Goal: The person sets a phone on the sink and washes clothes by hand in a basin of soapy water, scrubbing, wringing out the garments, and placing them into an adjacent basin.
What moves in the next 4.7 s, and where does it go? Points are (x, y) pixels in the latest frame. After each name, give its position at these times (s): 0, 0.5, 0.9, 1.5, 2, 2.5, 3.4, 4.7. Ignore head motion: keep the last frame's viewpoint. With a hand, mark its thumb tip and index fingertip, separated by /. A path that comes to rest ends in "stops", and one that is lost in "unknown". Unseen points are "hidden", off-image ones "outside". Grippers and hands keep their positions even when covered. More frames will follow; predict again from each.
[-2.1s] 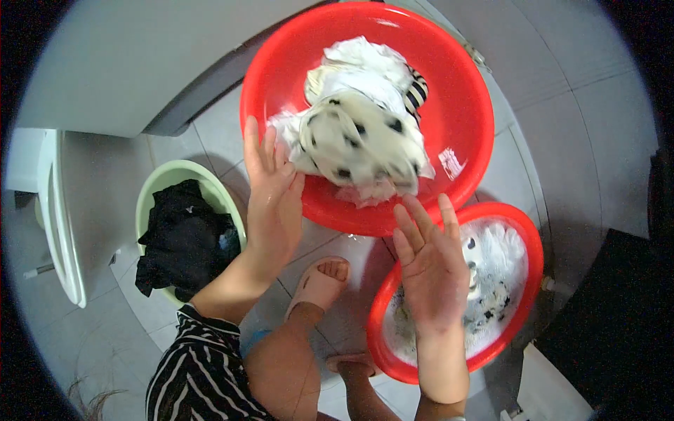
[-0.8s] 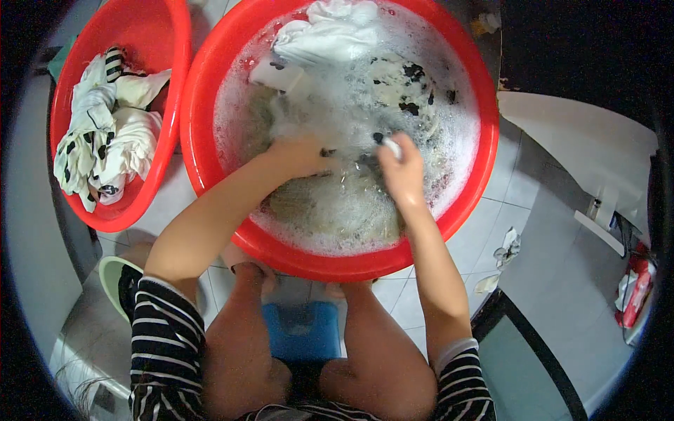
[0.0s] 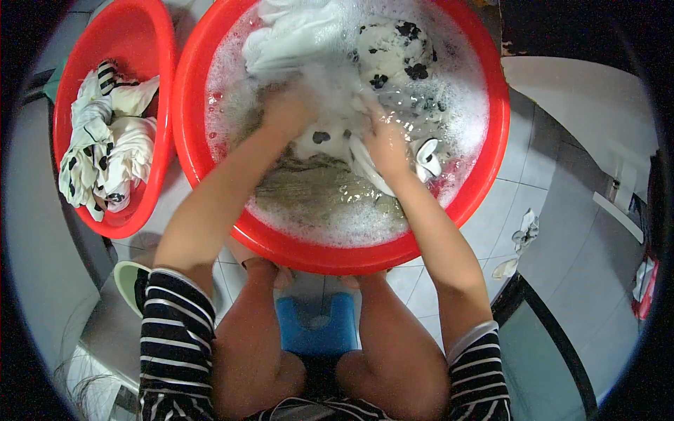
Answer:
white garment with black hearts: (335, 137) (353, 138) (337, 132) (350, 132) (359, 161) (348, 153) (340, 133) (355, 133)
left hand: (313, 126)/(305, 108) (350, 125)/(346, 102) (319, 120)/(319, 83) (310, 114)/(317, 74) (289, 173)/(303, 132) (332, 115)/(329, 94) (377, 160)/(366, 147) (369, 159)/(365, 132)
right hand: (355, 129)/(360, 106) (350, 128)/(348, 125) (339, 137)/(357, 98) (395, 138)/(385, 122) (484, 161)/(479, 141) (360, 136)/(366, 111) (376, 145)/(370, 135) (386, 107)/(365, 104)

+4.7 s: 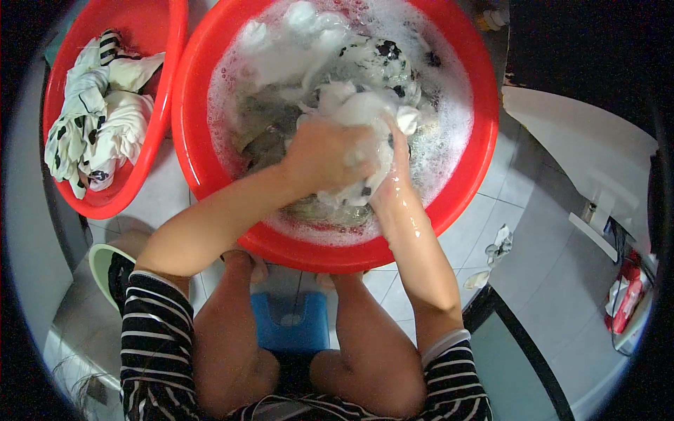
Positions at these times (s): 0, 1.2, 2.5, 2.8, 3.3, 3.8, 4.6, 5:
white garment with black hearts: (353, 137) (340, 123) (347, 154) (354, 152) (331, 158) (336, 172) (350, 146) (342, 170)
left hand: (361, 163)/(359, 137) (317, 106)/(318, 82) (363, 163)/(373, 144) (302, 109)/(312, 82) (330, 120)/(320, 83) (349, 132)/(348, 106) (324, 121)/(324, 93) (323, 126)/(330, 108)
right hand: (382, 115)/(361, 110) (393, 138)/(397, 117) (361, 125)/(337, 117) (407, 148)/(408, 134) (339, 122)/(353, 95) (354, 104)/(336, 104) (390, 143)/(403, 126) (348, 131)/(355, 116)

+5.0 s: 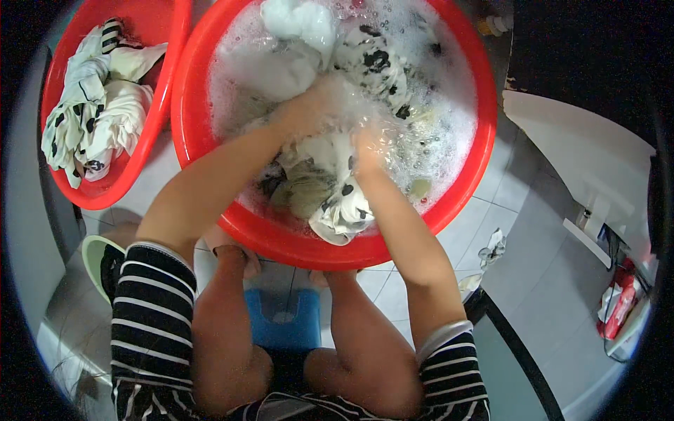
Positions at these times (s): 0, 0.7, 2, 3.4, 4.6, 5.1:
white garment with black hearts: (339, 168) (336, 176) (336, 149) (336, 126) (338, 136) (342, 142)
left hand: (322, 124)/(330, 106) (368, 148)/(357, 130) (318, 109)/(316, 71) (320, 101)/(313, 75) (318, 136)/(330, 106) (328, 107)/(333, 95)
right hand: (346, 130)/(354, 115) (364, 122)/(348, 115) (346, 129)/(358, 104) (345, 141)/(354, 112) (348, 147)/(363, 117) (352, 126)/(363, 109)

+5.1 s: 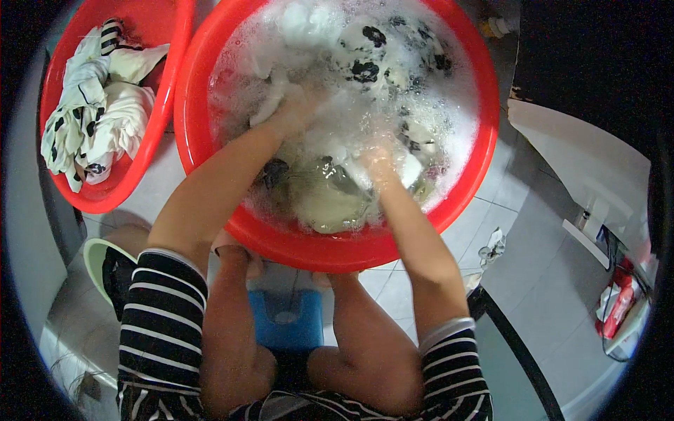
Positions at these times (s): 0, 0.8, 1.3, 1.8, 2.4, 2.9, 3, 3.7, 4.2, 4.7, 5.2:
white garment with black hearts: (342, 142) (345, 151) (324, 143) (360, 152) (368, 159) (574, 301) (592, 322) (306, 159) (323, 171) (328, 173) (316, 149)
left hand: (327, 107)/(333, 94) (329, 130)/(330, 110) (320, 132)/(327, 103) (387, 157)/(393, 129) (299, 141)/(305, 101) (395, 136)/(444, 35) (453, 132)/(503, 14) (258, 109)/(258, 79) (239, 106)/(248, 87) (258, 156)/(284, 117) (306, 119)/(305, 95)
right hand: (352, 127)/(363, 109) (383, 128)/(389, 115) (329, 147)/(338, 128) (361, 118)/(352, 109) (455, 139)/(438, 124) unknown

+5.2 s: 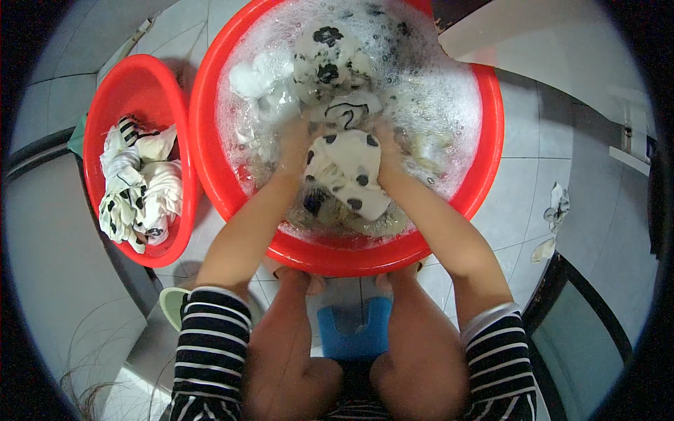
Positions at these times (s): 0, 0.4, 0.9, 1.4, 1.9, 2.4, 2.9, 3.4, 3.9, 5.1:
white garment with black hearts: (345, 163) (358, 174) (356, 180) (347, 184) (345, 189) (356, 180) (361, 183) (344, 191) (353, 196) (346, 185)
left hand: (326, 139)/(318, 119) (333, 145)/(333, 136) (322, 218)/(334, 182) (327, 224)/(327, 203) (349, 245)/(343, 237) (355, 142)/(350, 124) (380, 153)/(381, 144) (381, 151)/(369, 152) (360, 180)/(350, 163) (337, 153)/(340, 135)
right hand: (360, 157)/(349, 135) (380, 151)/(378, 138) (379, 260)/(350, 246) (378, 258)/(367, 234) (401, 230)/(395, 186) (374, 138)/(382, 136) (369, 109)/(354, 114) (361, 147)/(352, 146) (380, 178)/(375, 169) (343, 138)/(354, 118)

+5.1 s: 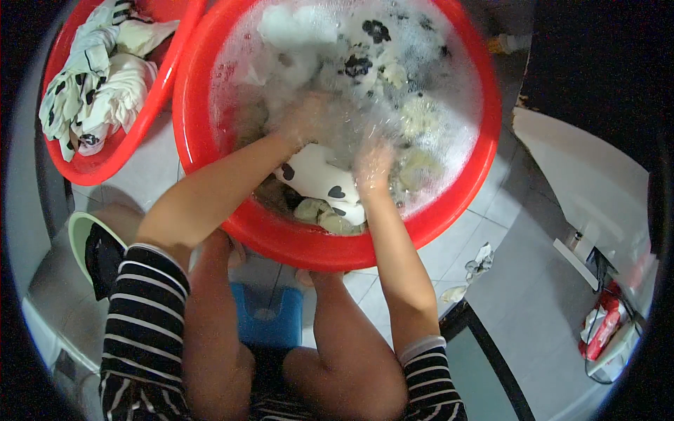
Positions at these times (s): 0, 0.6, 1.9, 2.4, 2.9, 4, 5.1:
white garment with black hearts: (324, 168) (337, 154) (346, 172) (349, 170) (346, 171) (327, 158) (334, 171)
left hand: (332, 132)/(343, 116) (399, 212)/(401, 197) (339, 136)/(348, 112) (371, 128)/(367, 119) (355, 138)/(354, 123) (334, 109)/(336, 88) (388, 142)/(379, 134)
right hand: (346, 121)/(366, 107) (392, 137)/(363, 125) (386, 163)/(389, 145) (371, 175)/(400, 127) (379, 129)/(390, 119) (371, 127)/(384, 112) (394, 135)/(379, 130)

